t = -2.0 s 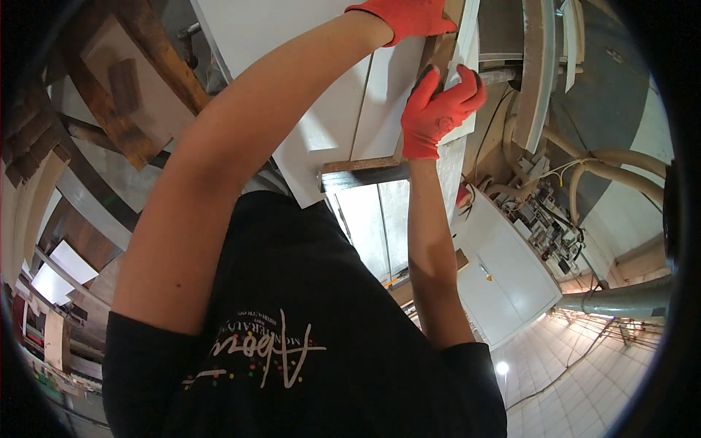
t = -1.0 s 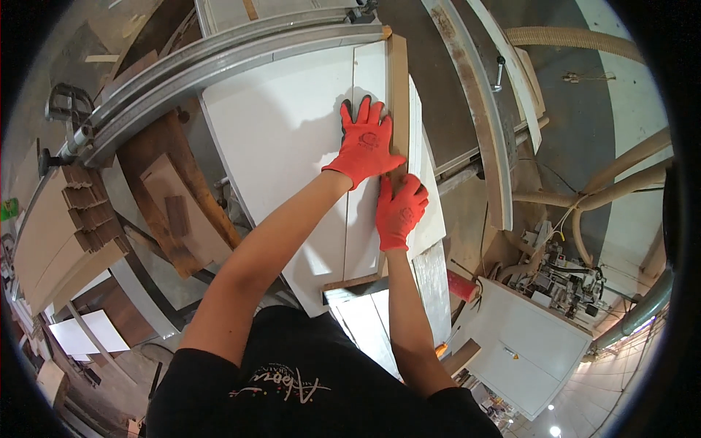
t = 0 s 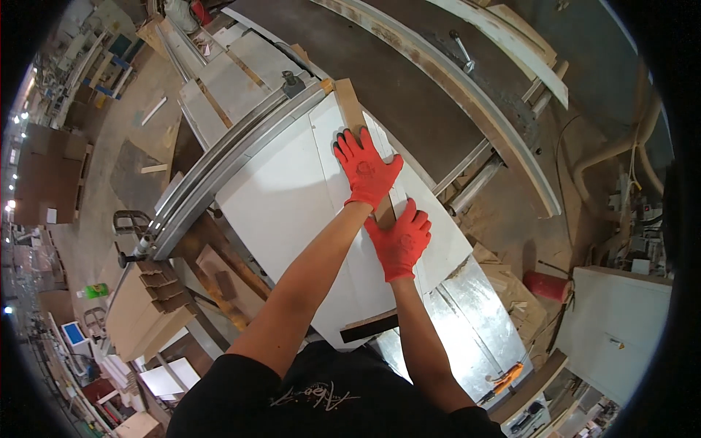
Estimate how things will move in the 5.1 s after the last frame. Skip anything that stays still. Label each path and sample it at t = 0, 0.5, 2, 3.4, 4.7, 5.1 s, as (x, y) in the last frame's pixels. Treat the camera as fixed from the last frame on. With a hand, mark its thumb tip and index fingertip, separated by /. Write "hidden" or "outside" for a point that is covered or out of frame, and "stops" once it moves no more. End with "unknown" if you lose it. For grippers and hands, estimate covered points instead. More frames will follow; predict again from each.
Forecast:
bundle of brown MDF strips: (370, 175) (370, 161) (380, 173) (391, 164) (394, 160) (386, 162)
left hand: (396, 156)/(364, 128) (407, 160)/(365, 129) (398, 154)/(365, 130) (405, 154)/(380, 131) (408, 152)/(384, 131) (405, 152)/(375, 134)
right hand: (372, 217)/(413, 201) (377, 209)/(406, 202) (378, 210)/(410, 195) (398, 217)/(424, 196) (400, 217)/(425, 195) (392, 215)/(421, 194)

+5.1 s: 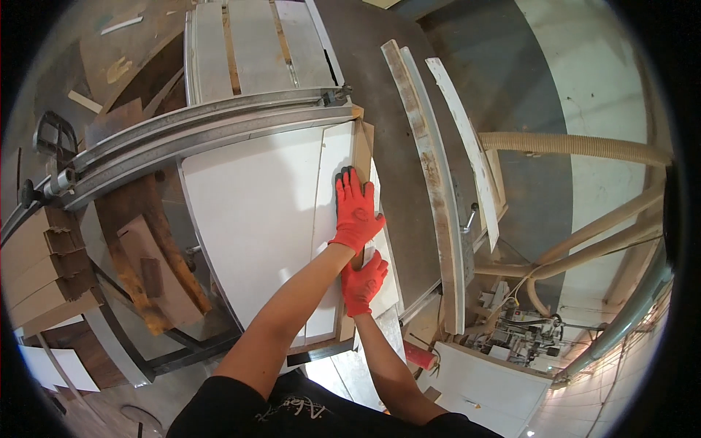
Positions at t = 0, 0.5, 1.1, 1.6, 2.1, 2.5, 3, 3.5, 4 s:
bundle of brown MDF strips: (360, 214) (352, 218) (308, 205) (325, 224) (333, 232) (338, 231) (336, 231) (330, 222) (340, 229)
orange air blow gun: hidden hidden (383, 393) (378, 350) (409, 341) (404, 219) (405, 225) (389, 389) (369, 390)
sliding saw table with white jig board and fence: (279, 219) (281, 230) (290, 244) stops
left hand: (382, 215)/(367, 186) (374, 215)/(359, 183) (351, 177)/(335, 148) (358, 200)/(347, 169) (365, 205)/(358, 183) (365, 207)/(357, 181) (366, 207)/(356, 178) (364, 202)/(350, 168) (352, 243)/(319, 214)
right hand: (343, 259)/(375, 252) (336, 259)/(368, 253) (367, 392)/(371, 404) (382, 355)/(386, 358) (407, 337)/(399, 325) (396, 208)/(384, 217) (397, 221)/(382, 228) (379, 390)/(364, 393) (372, 385)/(365, 381)

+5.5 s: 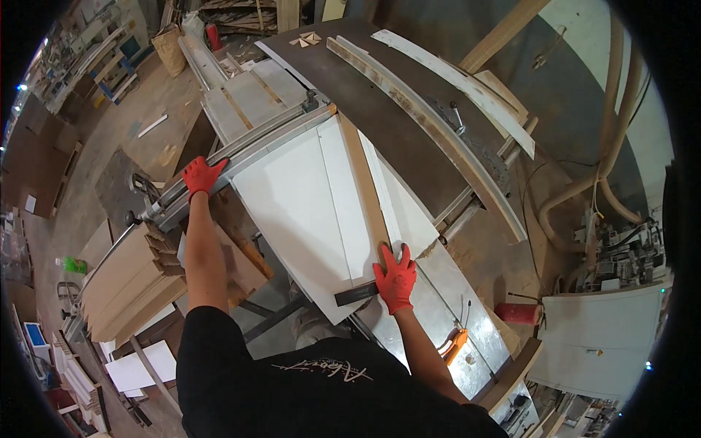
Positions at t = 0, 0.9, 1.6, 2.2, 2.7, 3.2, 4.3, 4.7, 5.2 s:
bundle of brown MDF strips: (367, 192) (365, 185) (364, 175) (154, 327) (167, 303) (174, 293) hidden hidden hidden
bundle of brown MDF strips: (507, 380) (507, 380) hidden hidden hidden hidden (506, 395) (507, 402) (522, 370)
left hand: (226, 162)/(204, 164) (399, 227)/(369, 223) (382, 227)/(369, 211) (122, 345)/(125, 337) (139, 315)/(147, 324) (156, 313)/(145, 312) (302, 253)/(280, 225) (373, 278)/(358, 247) (481, 351)/(485, 330)
right hand: (377, 268)/(386, 247) (391, 273)/(411, 259) (393, 290)/(392, 266) (231, 287)/(224, 273) (216, 265)/(219, 249) (214, 280)/(217, 273) (476, 409)/(483, 415) (482, 416)/(486, 420) (468, 410)/(470, 405)

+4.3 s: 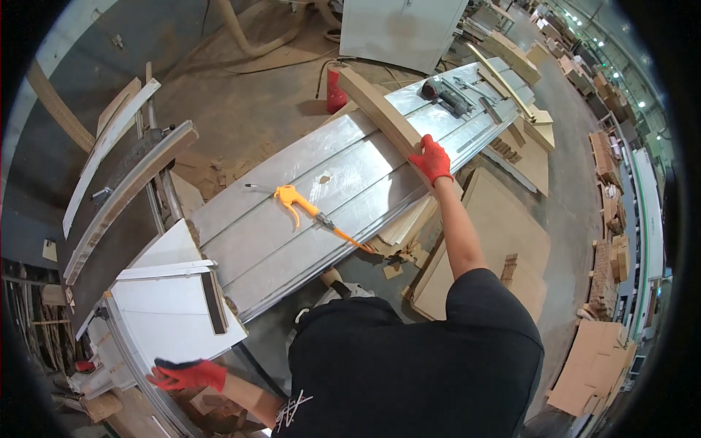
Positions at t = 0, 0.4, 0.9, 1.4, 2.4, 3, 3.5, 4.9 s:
bundle of brown MDF strips: (392, 123) (399, 125) (291, 141) (153, 243) (100, 278) (117, 278) (107, 277) (137, 285)
sliding saw table with white jig board and fence: (164, 312) (164, 312) (164, 312) (164, 312) (164, 312) (164, 312) (164, 312) (185, 313)
left hand: (156, 367)/(146, 374) (160, 327)/(144, 332) (243, 211)/(242, 191) (200, 263)/(190, 239) (92, 259)/(91, 253) (118, 268)/(109, 262) (111, 273)/(105, 267) (156, 383)/(159, 394)
right hand: (414, 158)/(425, 147) (423, 151)/(432, 144) (354, 207)/(356, 199) (271, 290)/(274, 267) (161, 298)/(147, 275) (174, 300)/(168, 285) (178, 298)/(168, 282) (182, 287)/(182, 272)

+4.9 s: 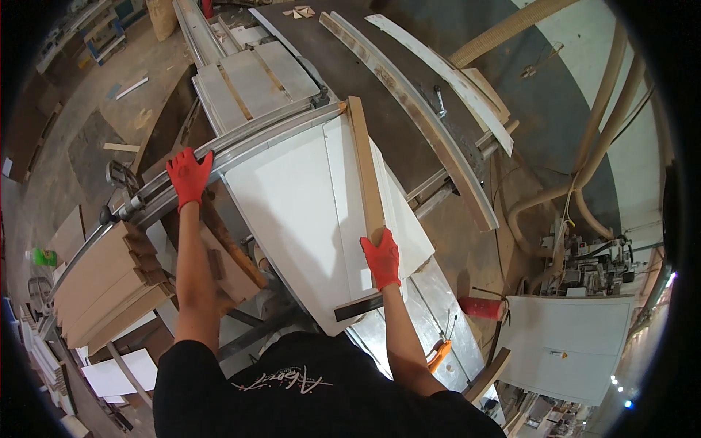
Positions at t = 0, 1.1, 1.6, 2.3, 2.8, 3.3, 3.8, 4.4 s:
bundle of brown MDF strips: (369, 181) (378, 200) (378, 210) (379, 205) (371, 195) (367, 194) (360, 190) (359, 190)
sliding saw table with white jig board and fence: (307, 208) (319, 243) (319, 243) (319, 243) (319, 243) (304, 213) (296, 213) (295, 210)
left hand: (212, 156)/(193, 155) (373, 191)/(366, 186) (383, 202)/(366, 178) (384, 204)/(366, 175) (391, 184)/(359, 153) (387, 183)/(365, 154) (381, 183)/(360, 157) (378, 180)/(358, 153)
right hand: (363, 240)/(376, 238) (386, 272)/(398, 258) (386, 279)/(398, 257) (373, 251)/(397, 235) (370, 240)/(388, 229) (362, 236)/(394, 228) (357, 234)/(388, 227) (356, 232)/(387, 225)

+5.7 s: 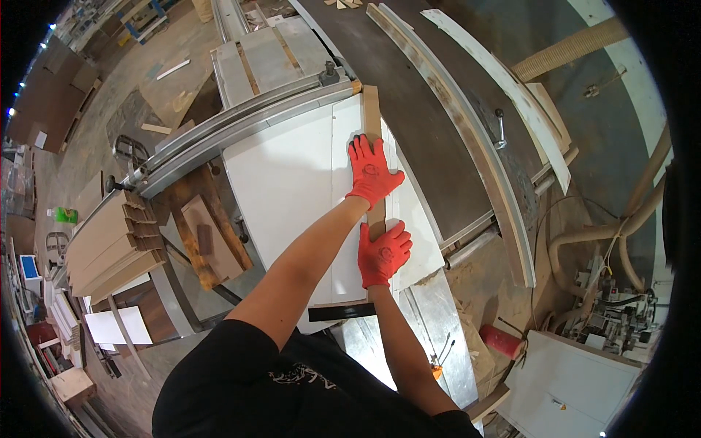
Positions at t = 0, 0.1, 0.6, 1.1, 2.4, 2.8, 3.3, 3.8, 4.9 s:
bundle of brown MDF strips: (376, 177) (374, 177) (375, 177) (376, 176) (381, 177) (382, 178) (386, 181) (396, 180) (250, 161)
sliding saw table with white jig board and fence: (307, 192) (305, 191) (305, 190) (305, 190) (312, 190) (314, 190) (318, 192) (330, 192) (314, 234)
left hand: (400, 172)/(376, 140) (399, 172)/(375, 140) (400, 170)/(378, 141) (400, 168)/(378, 140) (403, 164)/(377, 135) (404, 166)/(380, 137) (408, 169)/(384, 139) (418, 172)/(391, 140) (205, 150)/(205, 140)
right hand: (364, 226)/(400, 224) (363, 225)/(399, 223) (363, 224)/(399, 222) (364, 223)/(398, 221) (368, 220)/(403, 216) (368, 222)/(405, 217) (373, 227)/(409, 221) (385, 233)/(419, 224) (346, 263)/(363, 253)

